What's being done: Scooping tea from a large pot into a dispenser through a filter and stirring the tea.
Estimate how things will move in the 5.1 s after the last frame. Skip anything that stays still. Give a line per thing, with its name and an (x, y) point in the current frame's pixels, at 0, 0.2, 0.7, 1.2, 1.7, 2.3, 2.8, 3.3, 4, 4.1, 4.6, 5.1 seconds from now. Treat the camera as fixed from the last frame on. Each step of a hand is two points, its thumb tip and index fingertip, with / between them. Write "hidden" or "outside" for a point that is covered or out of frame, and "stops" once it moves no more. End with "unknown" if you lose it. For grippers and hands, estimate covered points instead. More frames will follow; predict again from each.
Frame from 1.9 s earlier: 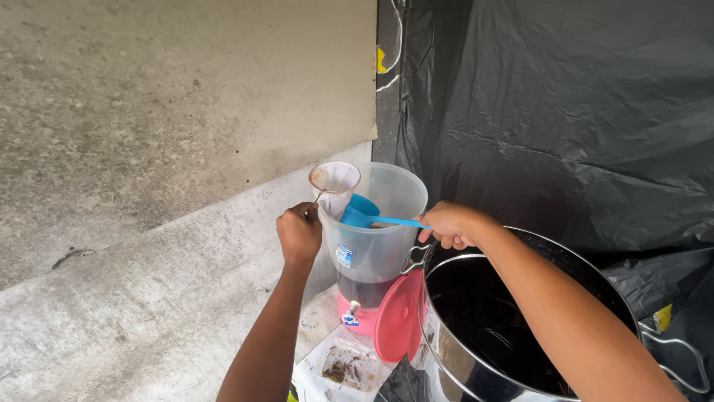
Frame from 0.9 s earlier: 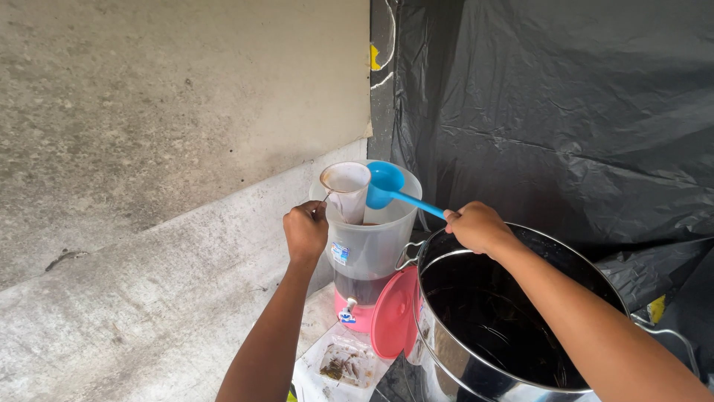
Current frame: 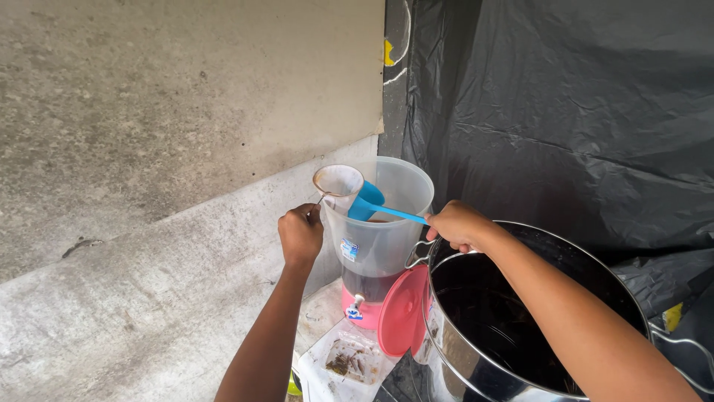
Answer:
blue plastic ladle: (382, 209) (383, 209) (402, 184) (407, 197) (416, 195) (420, 195) (417, 195) (418, 185) (414, 186) (414, 191) stops
white cloth tea filter with wire handle: (337, 190) (339, 190) (347, 181) (350, 187) (348, 188) (350, 179) (358, 180) (347, 176) (342, 176) (340, 171) (345, 171) (347, 178)
left hand: (313, 211)/(318, 211) (314, 211)/(319, 211) (321, 200)/(326, 201) (324, 209)/(330, 210) (323, 210)/(329, 211) (327, 206)/(332, 207) (333, 208)/(339, 208) (326, 206)/(330, 204) (318, 201)/(323, 201) (318, 199)/(323, 200) (318, 201)/(323, 197) (323, 208)/(327, 205)
right hand: (431, 216)/(433, 238) (435, 218)/(437, 239) (450, 210)/(450, 225) (460, 220)/(461, 231) (472, 220)/(472, 233) (478, 228)/(476, 243) (473, 230)/(471, 242) (472, 222)/(472, 232) (469, 221)/(473, 226) (468, 223)/(473, 230) (467, 224)/(475, 228) (471, 226)/(473, 238)

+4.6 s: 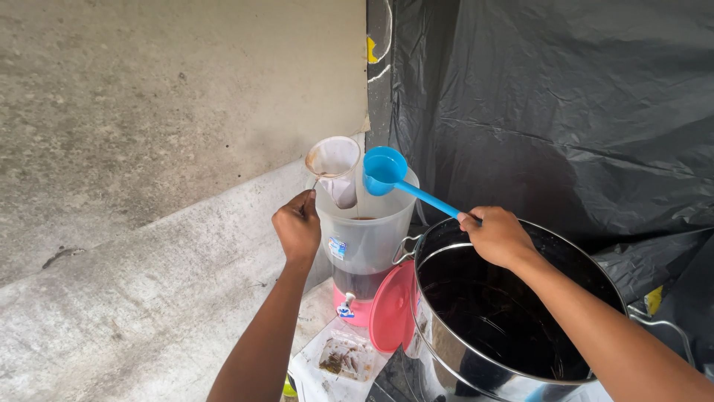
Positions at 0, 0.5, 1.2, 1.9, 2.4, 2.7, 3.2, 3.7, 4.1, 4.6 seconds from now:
blue plastic ladle: (404, 186) (404, 189) (407, 185) (409, 190) (392, 203) (388, 205) (358, 209) (360, 211) (381, 181) (403, 177)
white cloth tea filter with wire handle: (334, 170) (336, 176) (336, 183) (333, 177) (312, 173) (316, 174) (315, 177) (321, 178) (322, 172) (339, 159)
left hand: (308, 201)/(313, 197) (313, 207)/(317, 205) (314, 215)/(319, 213) (310, 208)/(315, 207) (291, 204)/(294, 202) (292, 204)/(297, 201) (292, 205)/(295, 201) (297, 207)/(302, 203) (297, 200)/(303, 199) (314, 189)/(319, 185)
right hand: (456, 218)/(464, 222) (460, 220)/(462, 232) (460, 216)/(464, 228) (460, 220)/(468, 227) (452, 222)/(461, 245) (426, 210)/(442, 234) (395, 209)/(412, 226) (395, 212)/(413, 222) (426, 197)/(442, 208) (454, 205)/(470, 216)

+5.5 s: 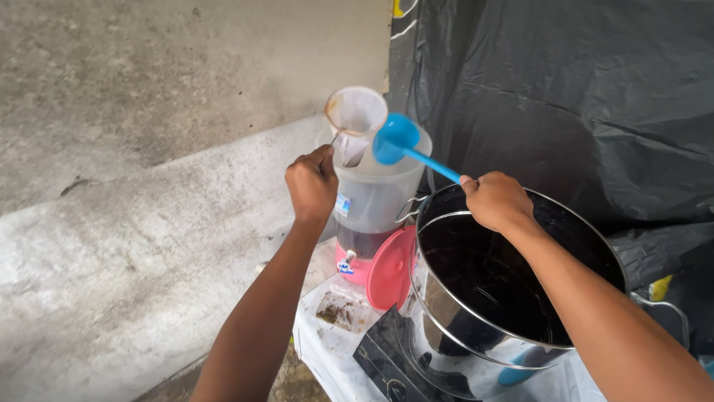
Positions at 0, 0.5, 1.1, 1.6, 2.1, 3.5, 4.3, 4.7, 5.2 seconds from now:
blue plastic ladle: (412, 154) (415, 143) (443, 132) (505, 115) (477, 153) (371, 167) (376, 175) stops
white cloth tea filter with wire handle: (355, 123) (358, 132) (360, 126) (363, 75) (363, 89) (344, 122) (353, 127) (351, 130) (347, 75)
left hand: (327, 153)/(330, 148) (331, 161)/(335, 156) (333, 151)/(339, 148) (328, 103)/(320, 129) (332, 115)/(340, 125) (314, 152)/(321, 146) (325, 154)/(331, 152) (323, 155)/(331, 157) (318, 112)/(327, 114)
right hand: (461, 179)/(476, 189) (466, 183)/(479, 193) (504, 173)/(504, 199) (600, 159)/(601, 196) (568, 197)/(571, 233) (406, 171)/(426, 173) (399, 162)/(429, 154) (375, 152)/(375, 165) (322, 107)/(310, 125)

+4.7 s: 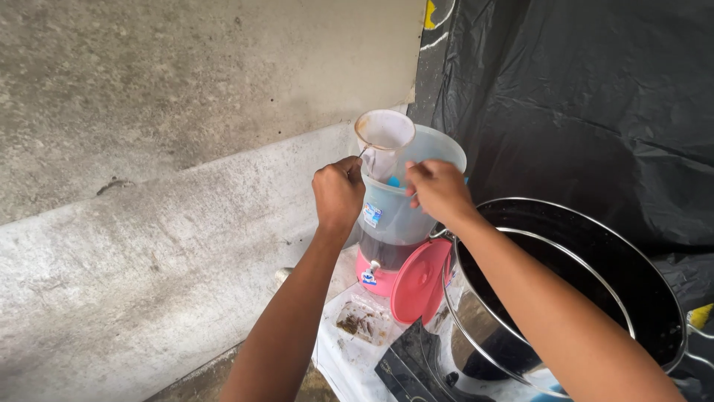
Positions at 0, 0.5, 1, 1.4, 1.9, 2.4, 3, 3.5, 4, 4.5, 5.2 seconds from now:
white cloth tea filter with wire handle: (383, 142) (387, 89) (361, 120) (356, 194) (358, 255) (356, 291) (350, 298) (348, 304) (351, 313) (349, 302) (360, 314)
left hand: (353, 166)/(361, 168) (355, 125)/(364, 127) (324, 164)/(323, 154) (324, 240)/(321, 230) (334, 296)/(331, 287) (339, 323)/(338, 318) (335, 334)/(335, 330) (325, 340)/(331, 336) (315, 328)/(321, 329) (322, 328)/(329, 333) (343, 347)/(338, 357)
right hand: (408, 165)/(405, 178) (361, 120)/(346, 137) (328, 174)/(328, 154) (331, 261)/(335, 234) (336, 313)/(341, 289) (345, 344)/(347, 323) (357, 358)/(364, 348) (374, 340)/(357, 338) (358, 334)/(361, 340) (370, 313)/(368, 315) (350, 334)/(354, 340)

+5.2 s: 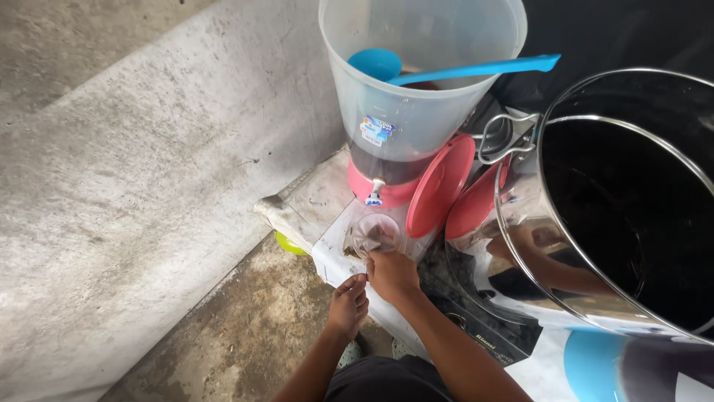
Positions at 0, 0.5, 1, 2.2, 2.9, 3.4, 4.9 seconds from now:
white cloth tea filter with wire handle: (375, 237) (370, 243) (375, 237) (380, 240) (380, 242) (380, 235) (360, 236)
left hand: (365, 276)/(362, 288) (362, 281)/(371, 279) (342, 276)/(351, 287) (376, 246)/(376, 245) (345, 257)/(347, 264) (361, 269)/(365, 281) (361, 264)/(366, 266)
right hand: (368, 260)/(374, 264) (367, 274)/(356, 281) (378, 264)/(374, 274) (381, 268)/(380, 287) (384, 272)/(378, 288) (380, 264)/(375, 279) (372, 282)/(363, 284)

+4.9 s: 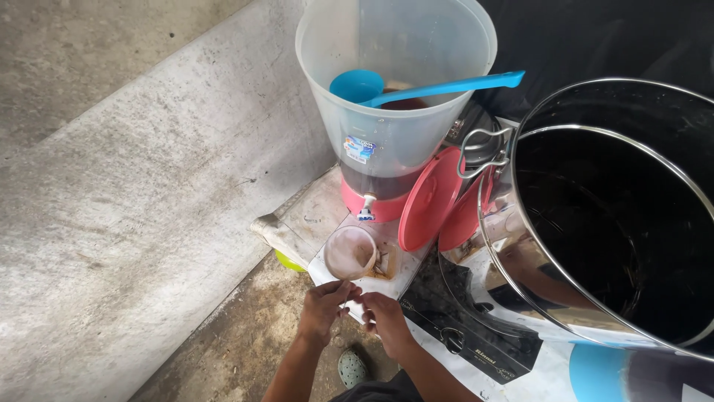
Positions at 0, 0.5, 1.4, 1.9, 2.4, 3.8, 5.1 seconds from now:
white cloth tea filter with wire handle: (350, 255) (342, 248) (334, 250) (328, 247) (338, 243) (346, 242) (344, 239)
left hand: (352, 284)/(357, 285) (329, 282)/(336, 285) (312, 277)/(321, 282) (304, 273)/(312, 278) (317, 267)/(325, 273) (324, 267)/(330, 277) (319, 262)/(326, 273)
right hand: (365, 300)/(356, 303) (379, 266)/(374, 256) (367, 255)/(369, 250) (379, 255)/(379, 253) (371, 257)/(366, 262) (371, 260)/(370, 257) (380, 258)/(372, 247)

